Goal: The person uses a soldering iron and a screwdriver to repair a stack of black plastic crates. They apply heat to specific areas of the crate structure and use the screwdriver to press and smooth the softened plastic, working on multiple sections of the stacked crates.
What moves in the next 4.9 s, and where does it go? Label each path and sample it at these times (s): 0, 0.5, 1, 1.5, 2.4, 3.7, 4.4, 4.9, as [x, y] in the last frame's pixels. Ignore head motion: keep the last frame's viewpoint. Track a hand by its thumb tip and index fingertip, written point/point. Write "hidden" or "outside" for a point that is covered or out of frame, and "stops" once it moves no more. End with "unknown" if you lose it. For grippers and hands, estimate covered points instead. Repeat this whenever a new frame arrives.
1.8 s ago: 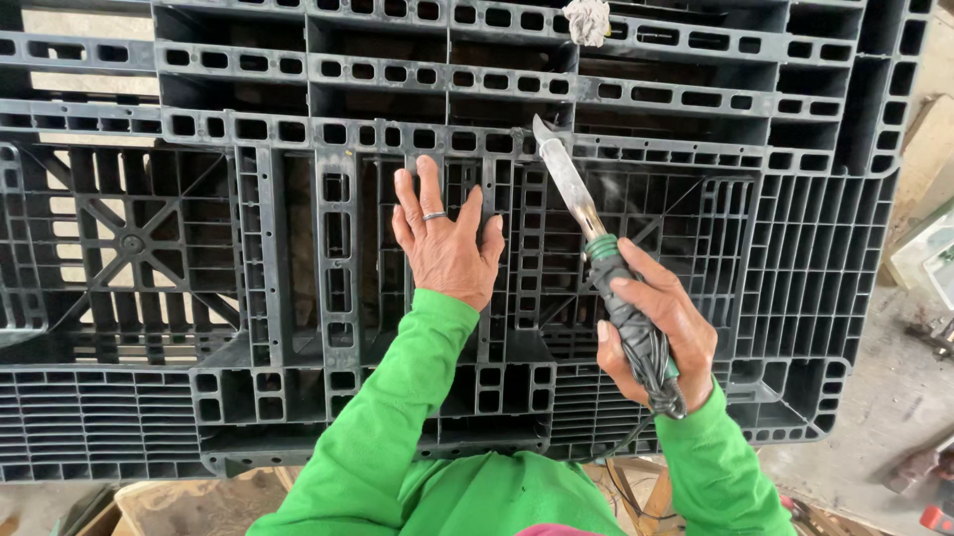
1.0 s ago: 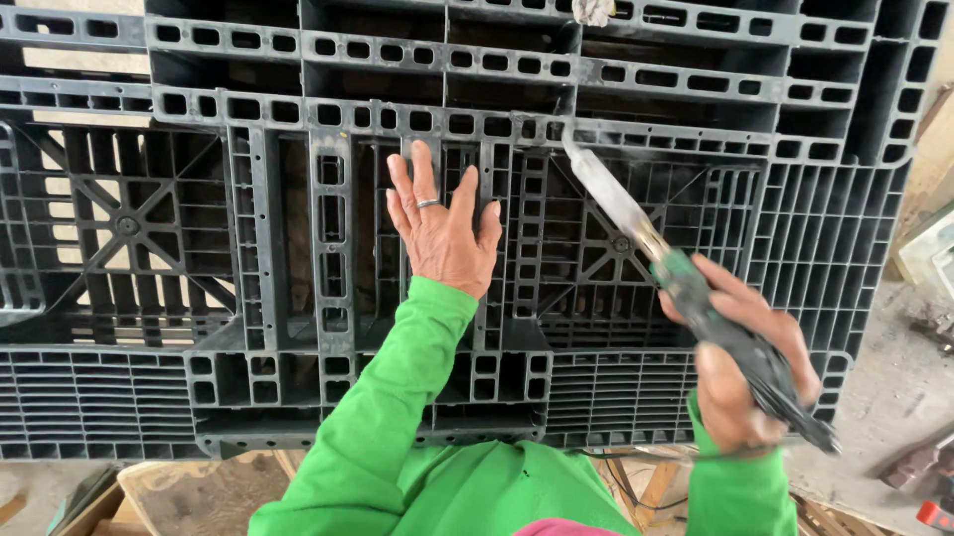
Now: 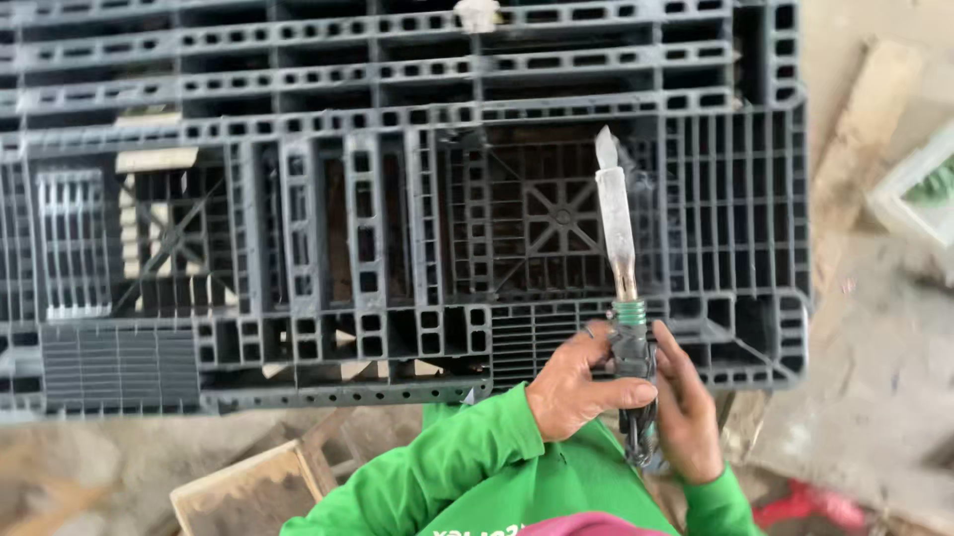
soldering iron with green taped handle: [628, 305] [902, 427] outside [944, 327] [945, 348] stops
long screwdriver with orange and black handle: hidden hidden hidden hidden hidden outside [771, 307] [484, 255]
left hand: [638, 395]/[647, 355] [745, 448]/[777, 374] [731, 425]/[773, 373] [740, 406]/[779, 356] [796, 405]/[813, 373] [885, 479]/[892, 454] [788, 367]/[782, 351] [486, 281]/[468, 260]
right hand: [650, 370]/[652, 322] [854, 460]/[857, 439] [921, 378]/outside [898, 350]/[914, 355] [798, 329]/[817, 315] outside [739, 404]/[745, 379] [636, 309]/[639, 296]

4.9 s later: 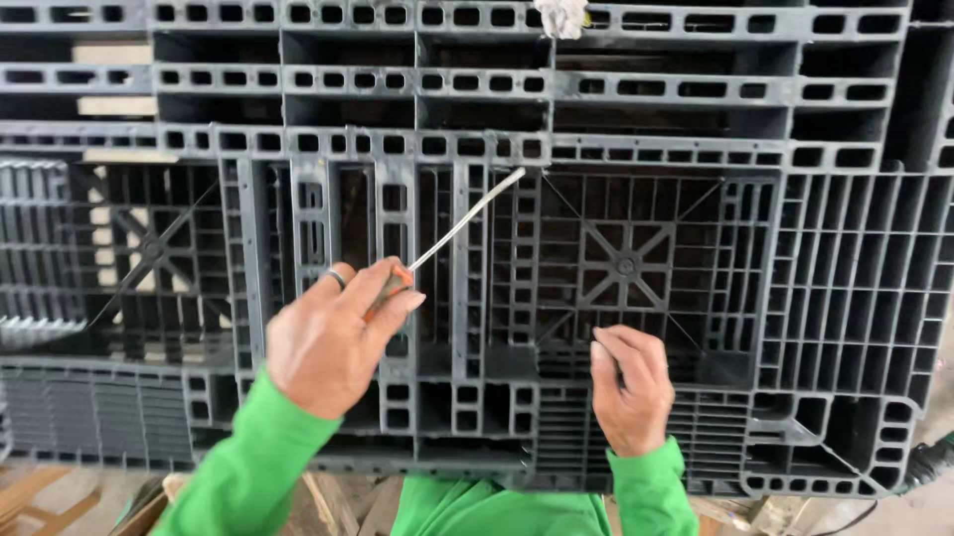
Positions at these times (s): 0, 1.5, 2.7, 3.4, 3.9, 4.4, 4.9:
long screwdriver with orange and black handle: [417, 264] [370, 179] [593, 208] [595, 174] [588, 167] stops
left hand: [414, 294]/[399, 266] [352, 199]/[355, 185] [440, 177]/[424, 151] [432, 175]/[421, 154] [423, 175]/[413, 154] stops
right hand: [602, 343]/[606, 329] [613, 323]/[615, 311] [622, 257]/[623, 192] [620, 199]/[606, 150] [614, 191]/[595, 143] [610, 200]/[595, 143] [601, 191]/[587, 149]

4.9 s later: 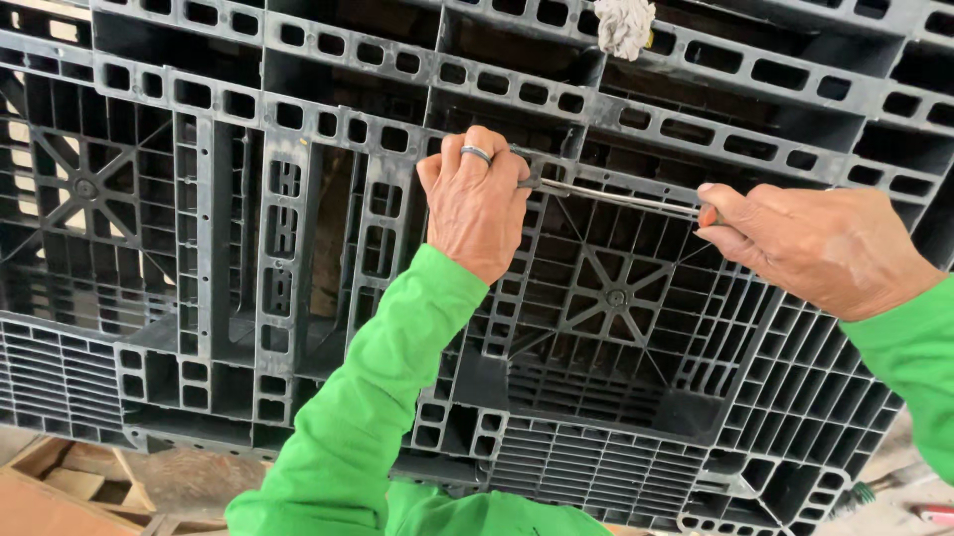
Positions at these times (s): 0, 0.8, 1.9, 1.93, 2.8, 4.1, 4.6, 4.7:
long screwdriver with orange and black handle: [690, 213] [595, 240] [685, 204] [683, 203] [682, 196] [621, 275] [588, 272] [584, 270]
left hand: [525, 193]/[522, 173] [511, 201]/[502, 182] [517, 185]/[514, 164] [517, 185]/[515, 165] [527, 190]/[536, 123] [518, 188]/[518, 136] [512, 217]/[517, 145] [511, 216]/[515, 147]
right hand: [706, 235]/[700, 196] [681, 247]/[690, 222] [697, 223]/[692, 181] [698, 224]/[693, 183] [697, 220]/[692, 181] [624, 311]/[639, 267] [572, 314]/[588, 273] [566, 309]/[581, 270]

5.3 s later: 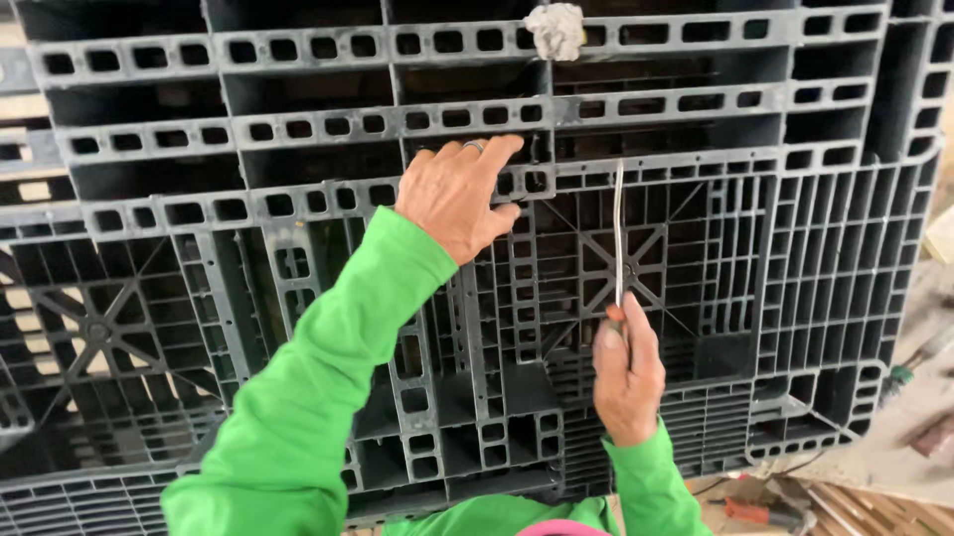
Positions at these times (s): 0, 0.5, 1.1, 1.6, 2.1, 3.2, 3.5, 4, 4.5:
soldering iron with green taped handle: [900, 374] [900, 374] [900, 374] [900, 374] [908, 416] [565, 403] [569, 400] [564, 396] [562, 386]
long screwdriver with orange and black handle: [619, 295] [628, 324] [841, 409] [934, 475] [862, 488] stops
left hand: [514, 211]/[513, 145] [497, 204]/[504, 157] [606, 272]/[595, 223] [849, 508]/[865, 488] [868, 484]/[901, 480] [483, 252]/[481, 198] [484, 251]/[480, 195] [488, 257]/[469, 192] [477, 262]/[471, 196]
right hand: [609, 337]/[622, 302] [655, 369]/[660, 339] [848, 438]/[884, 422] [920, 488]/outside [852, 433]/[870, 438] [571, 449]/[583, 401] [573, 442]/[583, 398] [567, 438]/[574, 393] [564, 429]/[573, 388]

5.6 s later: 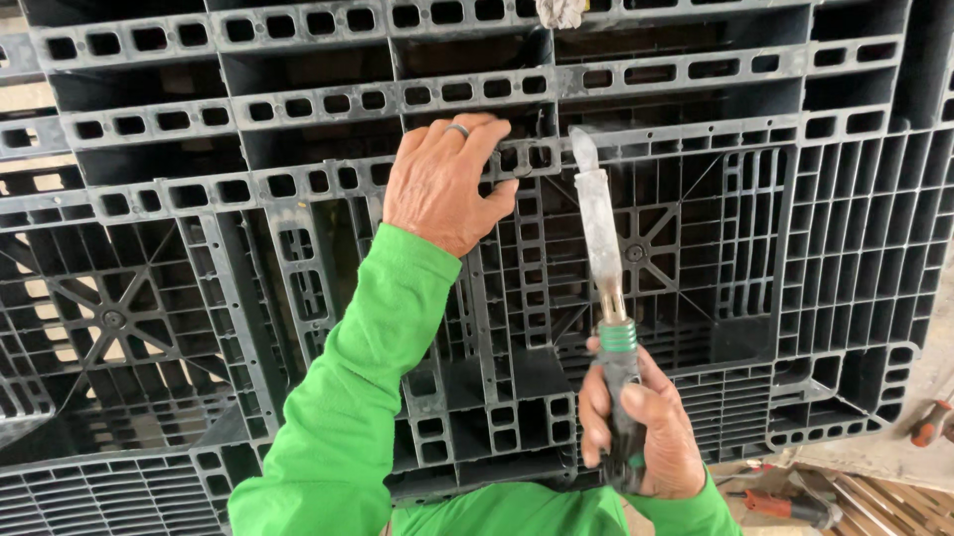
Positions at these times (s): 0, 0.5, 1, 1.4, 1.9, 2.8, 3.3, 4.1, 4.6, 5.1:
soldering iron with green taped handle: [616, 331] [590, 300] [587, 298] [584, 297] [579, 289] [576, 289] [571, 303] [578, 292] [617, 319] [583, 325]
left hand: [511, 184]/[497, 125] [510, 182]/[492, 129] [504, 182]/[491, 130] [502, 177]/[488, 119] [487, 163]/[483, 115] [471, 156]/[484, 118] [467, 149]/[479, 118] [461, 146]/[474, 113] [485, 173]/[482, 117] [484, 172]/[484, 115]
right hand: [627, 382]/[591, 338] [624, 338]/[560, 327] [622, 335]/[565, 323] [624, 330]/[561, 319] [614, 324]/[555, 311] [608, 329]/[551, 315] [602, 342]/[545, 326] [572, 342]/[597, 281] [612, 374]/[635, 308] [578, 381]/[596, 322]

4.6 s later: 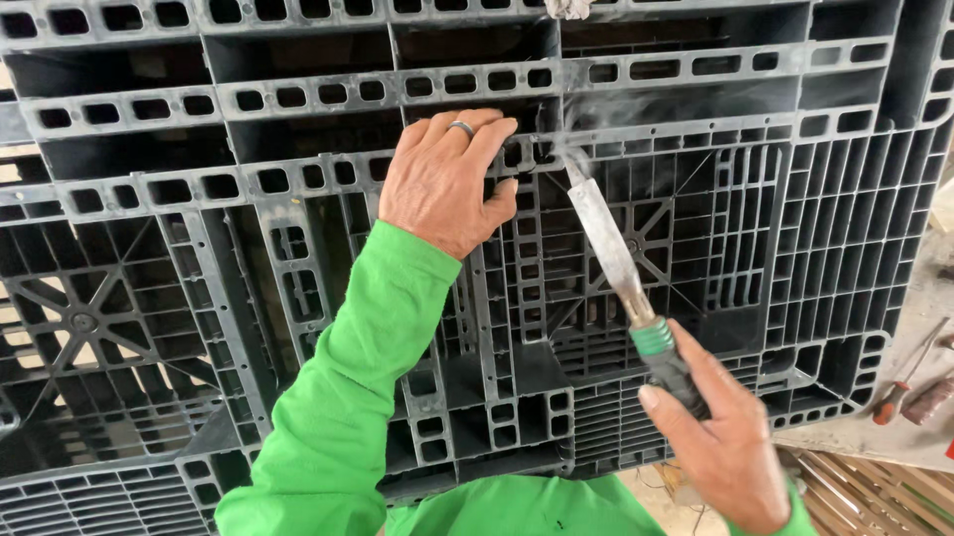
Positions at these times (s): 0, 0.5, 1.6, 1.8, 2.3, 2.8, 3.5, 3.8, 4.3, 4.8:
soldering iron with green taped handle: [648, 332] [611, 338] [564, 332] [563, 327] [554, 327] [554, 327] [600, 320] [613, 332] [598, 344] [613, 357]
left hand: [507, 182]/[504, 122] [506, 180]/[507, 120] [483, 161]/[497, 135] [486, 169]/[494, 144] [485, 183]/[492, 167] [485, 182]/[497, 164] [484, 194]/[487, 169] [490, 192]/[494, 176] [492, 189]/[494, 176] [463, 181]/[458, 141]
right hand: [644, 390]/[666, 319] [607, 397]/[624, 334] [556, 377]/[586, 321] [558, 372]/[579, 319] [553, 372]/[573, 320] [548, 371]/[577, 317] [592, 363]/[611, 316] [604, 378]/[626, 323] [592, 397]/[612, 336] [618, 409]/[632, 351]

